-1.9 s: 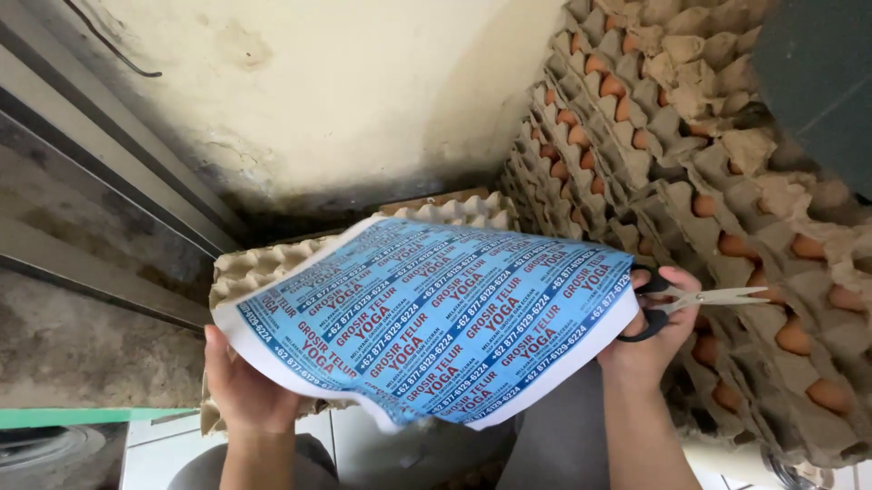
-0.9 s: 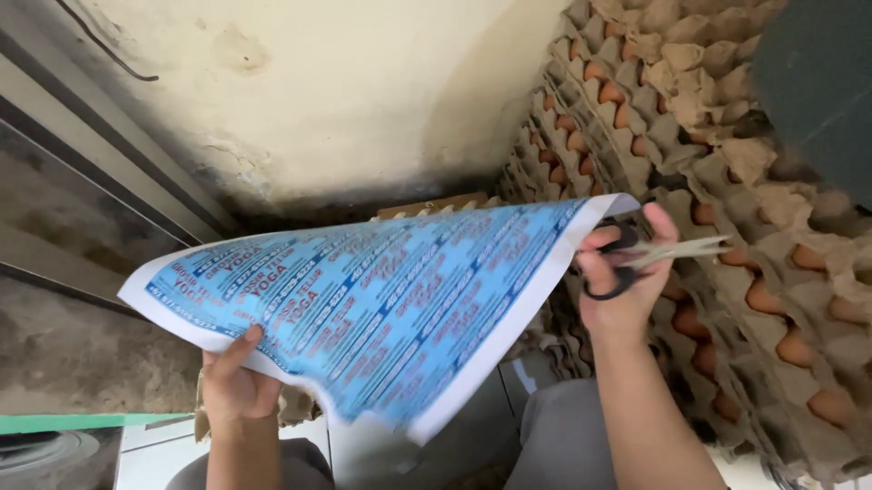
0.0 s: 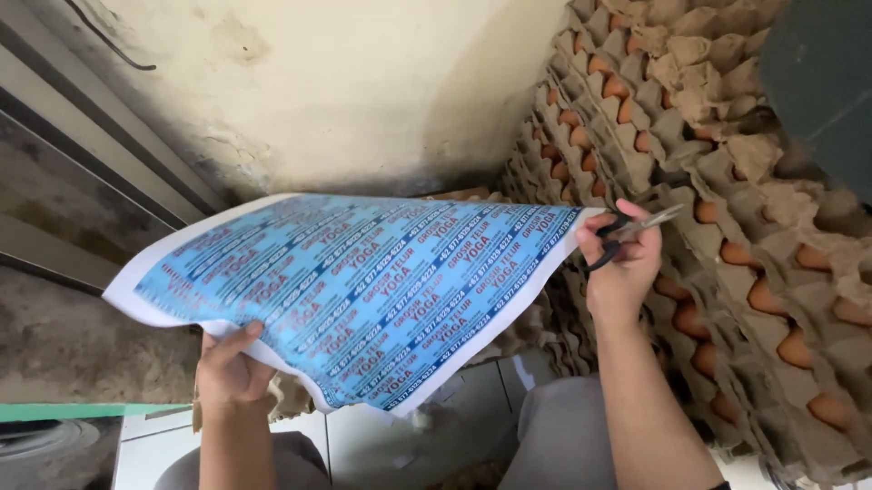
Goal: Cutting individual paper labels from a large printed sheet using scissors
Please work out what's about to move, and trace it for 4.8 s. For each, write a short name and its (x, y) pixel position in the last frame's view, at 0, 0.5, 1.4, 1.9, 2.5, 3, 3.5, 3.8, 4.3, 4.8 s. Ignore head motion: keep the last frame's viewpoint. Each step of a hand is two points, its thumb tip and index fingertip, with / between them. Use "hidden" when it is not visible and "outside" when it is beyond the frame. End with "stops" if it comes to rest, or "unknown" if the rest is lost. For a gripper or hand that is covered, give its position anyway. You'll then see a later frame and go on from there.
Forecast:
large blue printed label sheet: (365, 286) (365, 285) (437, 222) (413, 251) (435, 255) (438, 257) (434, 258) (425, 259) (419, 240) (368, 278)
black-handled scissors: (629, 230) (604, 221) (593, 204) (587, 205) (594, 214) (593, 216) (590, 217) (584, 223) (597, 236) (572, 362)
stack of cut blue labels: hidden hidden (487, 269) (361, 298) (220, 330) (231, 339) (224, 349) (218, 356) stops
left hand: (260, 331)/(236, 287) (178, 324)/(231, 253) (386, 268)/(392, 245) (331, 313)/(335, 293) (224, 344)/(205, 328) (240, 364)/(205, 338) (266, 311)/(227, 298) (456, 387)/(469, 388) (385, 313)/(401, 306) (313, 337)/(290, 294)
right hand: (585, 229)/(619, 205) (557, 222)/(590, 198) (558, 200)/(580, 186) (557, 202)/(574, 187) (563, 206)/(580, 197) (562, 210)/(580, 201) (556, 215)/(577, 200) (548, 220)/(572, 210) (555, 234)/(586, 217) (533, 325)/(576, 314)

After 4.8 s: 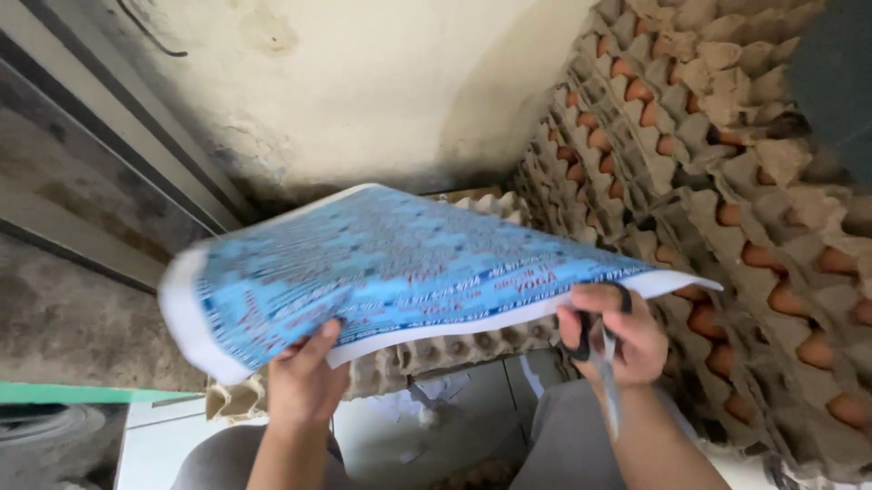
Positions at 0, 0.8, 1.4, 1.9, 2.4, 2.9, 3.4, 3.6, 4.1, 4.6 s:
large blue printed label sheet: (395, 269) (366, 257) (432, 215) (427, 265) (432, 266) (438, 267) (435, 254) stops
black-handled scissors: (604, 357) (571, 157) (603, 244) (562, 278) (458, 360) (424, 397) (430, 402) (435, 393) (437, 384) (437, 383)
left hand: (335, 327)/(312, 284) (287, 295)/(275, 267) (330, 305)/(315, 273) (358, 331)/(320, 334) (358, 347)/(275, 360) (386, 347)/(381, 317) (382, 327)/(374, 299) (383, 318)/(373, 292) (397, 321)/(383, 286) (397, 326)/(382, 289)
right hand: (561, 320)/(611, 308) (535, 169)/(555, 150) (579, 240)/(599, 218) (564, 302)/(564, 274) (442, 381)/(454, 362) (415, 436)/(440, 393) (434, 418)/(432, 401) (435, 410)/(438, 392) (435, 400)/(437, 380) (435, 399)/(437, 378)

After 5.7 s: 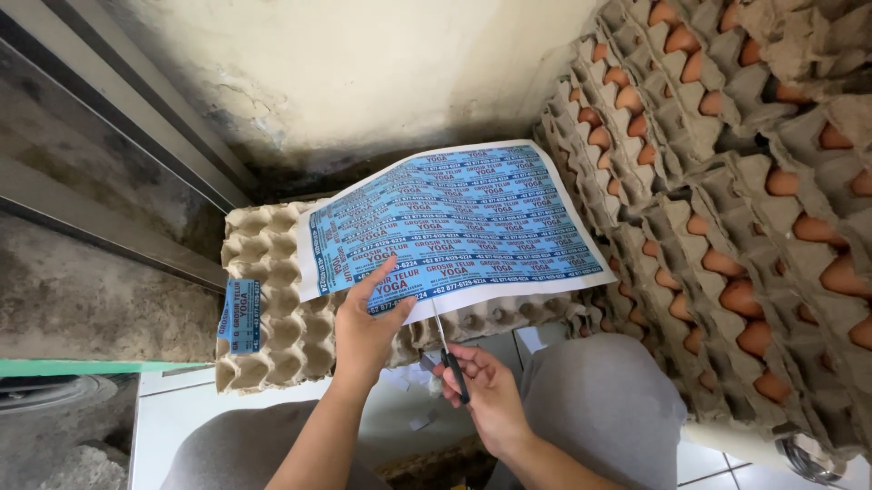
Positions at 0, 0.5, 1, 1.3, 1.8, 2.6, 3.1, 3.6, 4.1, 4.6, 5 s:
left hand: (409, 299)/(391, 259) (410, 301)/(392, 260) (409, 298)/(392, 259) (412, 303)/(396, 263) (413, 303)/(395, 263) (407, 295)/(374, 247) (394, 294)/(374, 253) (397, 296)/(378, 258) stops

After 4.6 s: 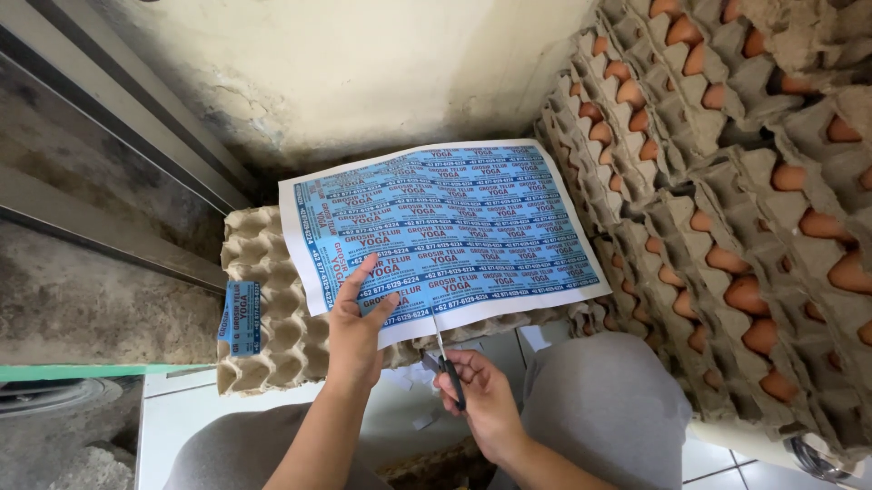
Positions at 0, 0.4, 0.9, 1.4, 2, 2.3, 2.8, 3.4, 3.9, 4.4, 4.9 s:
large blue printed label sheet: (440, 229) (440, 230) (441, 230) (443, 232) (449, 240) (449, 240) (450, 240) (451, 240) (451, 240) (455, 245) (457, 245)
left hand: (394, 296)/(376, 259) (399, 299)/(379, 259) (398, 299)/(380, 260) (400, 300)/(381, 262) (403, 302)/(384, 263) (403, 302)/(384, 263) (407, 304)/(389, 264) stops

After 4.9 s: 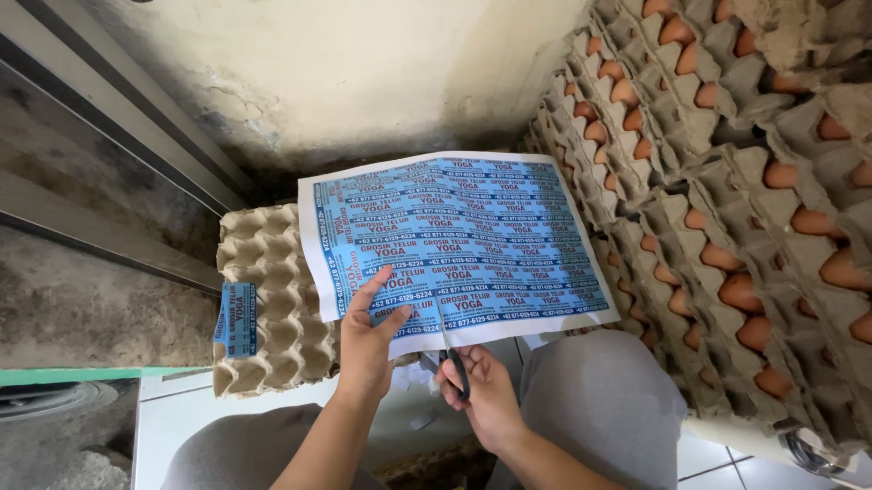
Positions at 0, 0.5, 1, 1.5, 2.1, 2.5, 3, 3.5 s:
black-handled scissors: (448, 346) (449, 346) (449, 346) (431, 388) (483, 320) (483, 309) stops
left hand: (408, 308)/(391, 269) (409, 308)/(392, 270) (409, 308)/(391, 269) (391, 292)/(371, 255) (426, 315)/(375, 258) (425, 326)/(370, 263) (412, 319)/(341, 268) (384, 312)/(379, 274)
right hand: (445, 359)/(450, 362) (443, 361)/(450, 367) (444, 360)/(451, 367) (420, 409)/(413, 380) (461, 336)/(475, 302) (456, 323)/(470, 300) (449, 329)/(462, 302) (467, 343)/(486, 313)

